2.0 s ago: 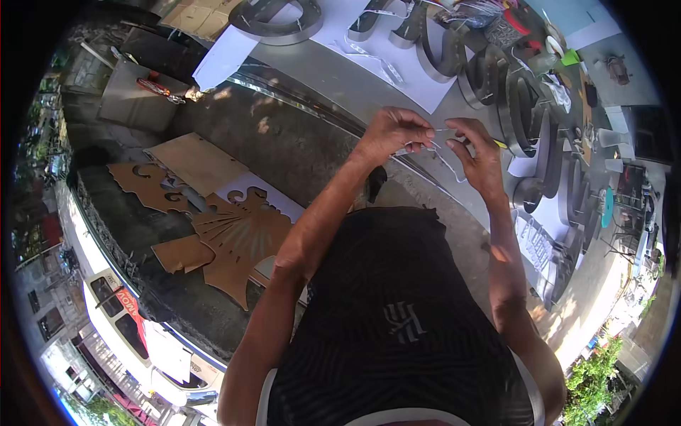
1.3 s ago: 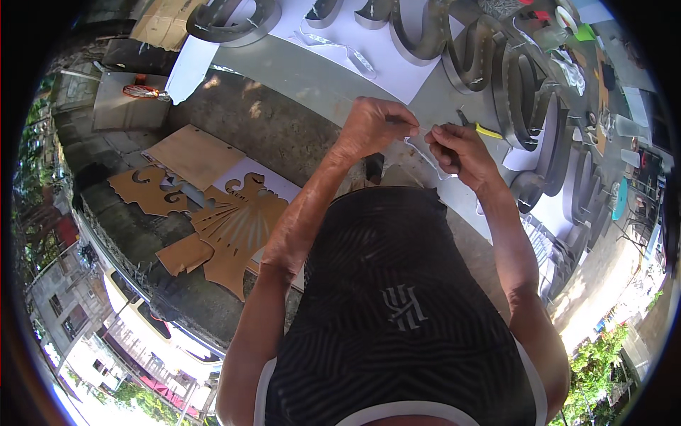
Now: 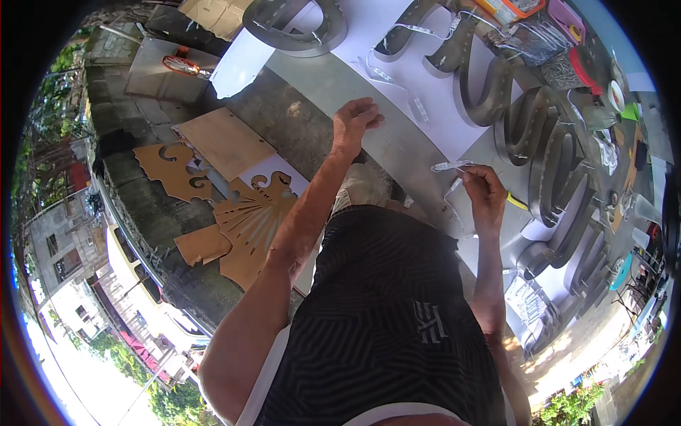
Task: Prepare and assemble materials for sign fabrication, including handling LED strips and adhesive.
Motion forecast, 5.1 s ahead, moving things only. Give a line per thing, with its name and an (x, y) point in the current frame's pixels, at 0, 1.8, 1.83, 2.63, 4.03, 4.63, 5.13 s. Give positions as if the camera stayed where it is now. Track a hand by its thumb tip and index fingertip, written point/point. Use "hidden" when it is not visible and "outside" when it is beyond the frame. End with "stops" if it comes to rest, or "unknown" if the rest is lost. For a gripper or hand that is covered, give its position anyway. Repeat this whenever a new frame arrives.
short white LED module strip: (451, 173) (454, 174) (456, 175) (452, 167) (425, 164) (440, 162) (443, 169)
left hand: (375, 108)/(372, 101) (411, 92)/(403, 95) (409, 91)/(402, 95) (431, 123)/(433, 116) (434, 146)/(434, 140) (434, 151)/(436, 145) (436, 156)/(437, 151)
right hand: (466, 175)/(467, 170) (480, 151)/(475, 150) (479, 151)/(475, 149) (461, 146)/(463, 133) (447, 151)/(454, 139) (449, 152)/(445, 144) (449, 154)/(448, 144)

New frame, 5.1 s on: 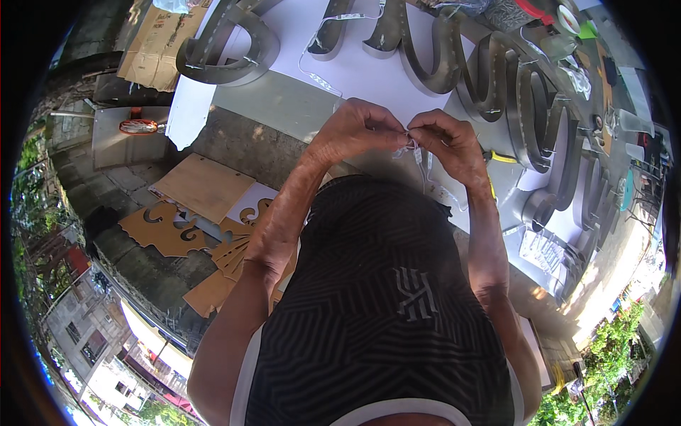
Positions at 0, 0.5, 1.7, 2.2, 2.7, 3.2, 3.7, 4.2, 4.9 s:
short white LED module strip: (415, 152) (422, 156) (427, 163) (419, 152) (416, 148) (428, 162) (433, 160) (426, 155) (421, 153)
left hand: (403, 141)/(403, 135) (400, 140)/(404, 135) (406, 135)/(409, 130) (413, 129)/(416, 124) (413, 130)/(415, 124) (407, 133)/(410, 127) (414, 133)/(419, 126) (411, 137)/(414, 133) (414, 133)/(416, 133)
right hand: (416, 134)/(412, 124) (417, 135)/(415, 132) (418, 134)/(415, 135) (422, 133)/(425, 123) (425, 133)/(423, 118) (425, 133)/(422, 131) (428, 136)/(424, 138) (426, 137)/(423, 128) (429, 146)/(425, 133)

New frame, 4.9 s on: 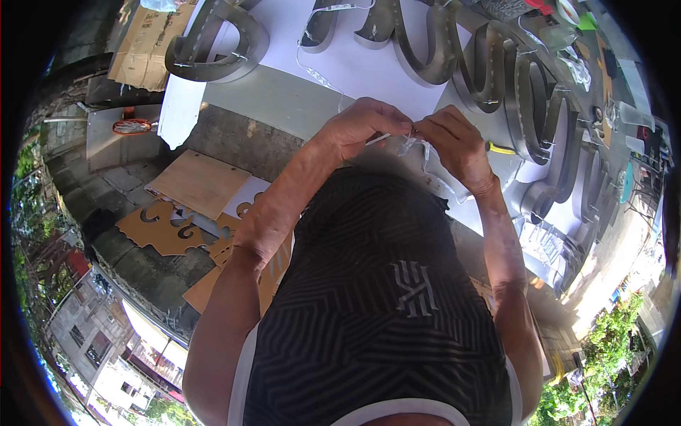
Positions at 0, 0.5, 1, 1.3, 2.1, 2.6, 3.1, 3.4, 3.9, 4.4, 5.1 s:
short white LED module strip: (416, 146) (415, 146) (415, 145) (419, 146) (427, 151) (427, 147) (422, 134) (421, 135) (418, 133) (412, 138) (419, 132)
left hand: (408, 126)/(411, 125) (408, 125)/(411, 125) (413, 127)/(415, 125) (420, 132)/(417, 125) (413, 124)/(412, 122) (411, 120)/(413, 116) (415, 118)/(413, 112) (410, 118)/(408, 114) (414, 124)/(412, 116) (416, 129)/(412, 125) (416, 134)/(416, 128)
right hand: (424, 139)/(420, 126) (426, 141)/(420, 126) (424, 133)/(424, 122) (426, 128)/(429, 123) (428, 123)/(428, 123) (424, 127)/(430, 115) (428, 126)/(428, 112) (428, 125)/(426, 114) (428, 128)/(429, 118) (428, 132)/(426, 123) (429, 133)/(430, 122)

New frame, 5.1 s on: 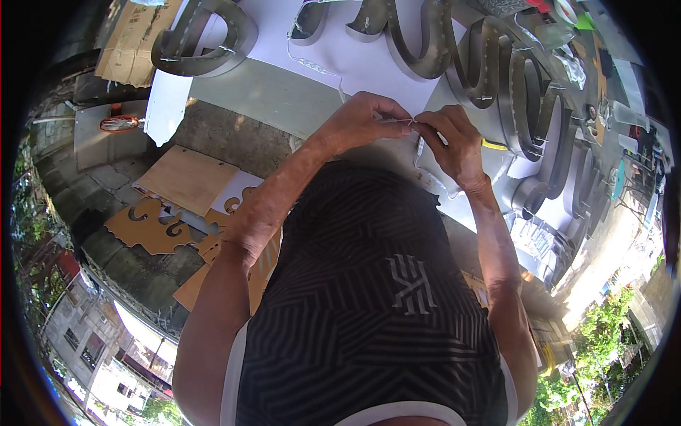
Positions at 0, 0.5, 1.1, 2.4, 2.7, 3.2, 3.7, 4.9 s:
short white LED module strip: (411, 128) (404, 132) (401, 137) (436, 124) (440, 110) (424, 111) (429, 116) (439, 116)
left hand: (408, 130)/(408, 124) (403, 125)/(403, 120) (403, 126)/(401, 122) (407, 86)/(407, 84) (417, 81)/(418, 80) (417, 91)/(416, 90) (419, 82)/(420, 86) (419, 87)/(418, 91)
right hand: (421, 129)/(423, 118) (415, 129)/(416, 117) (415, 131)/(415, 121) (458, 119)/(452, 99) (443, 120)/(437, 99) (438, 99)/(429, 88) (431, 87)/(424, 80) (434, 88)/(426, 82)

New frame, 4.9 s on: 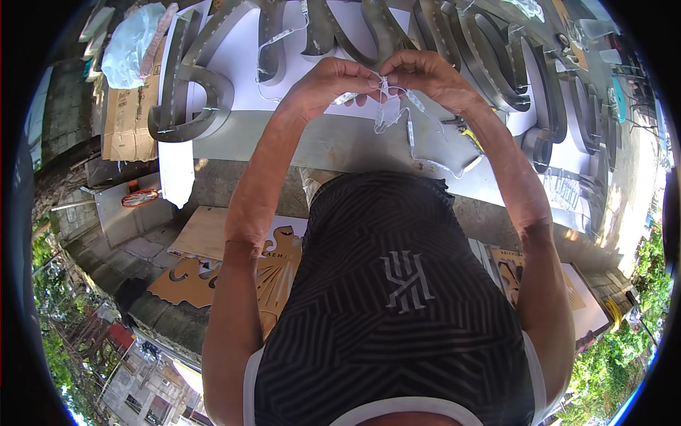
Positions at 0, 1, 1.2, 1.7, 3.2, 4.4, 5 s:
short white LED module strip: (406, 102) (400, 78) (413, 75) (404, 84) (380, 119) (378, 124) (373, 132)
long white LED module string: (272, 98) (269, 82) (265, 80) (268, 95) (281, 100) stops
left hand: (377, 83)/(380, 88) (367, 42)/(375, 68) (356, 33)/(370, 64) (372, 74)/(375, 77) (378, 101)/(378, 101) (379, 111)/(382, 111) (377, 119)/(378, 118)
right hand: (390, 79)/(383, 77) (396, 65)/(386, 60) (395, 60)/(385, 59) (390, 71)/(381, 68) (397, 104)/(388, 92) (393, 110)/(387, 99) (390, 118)/(388, 109)

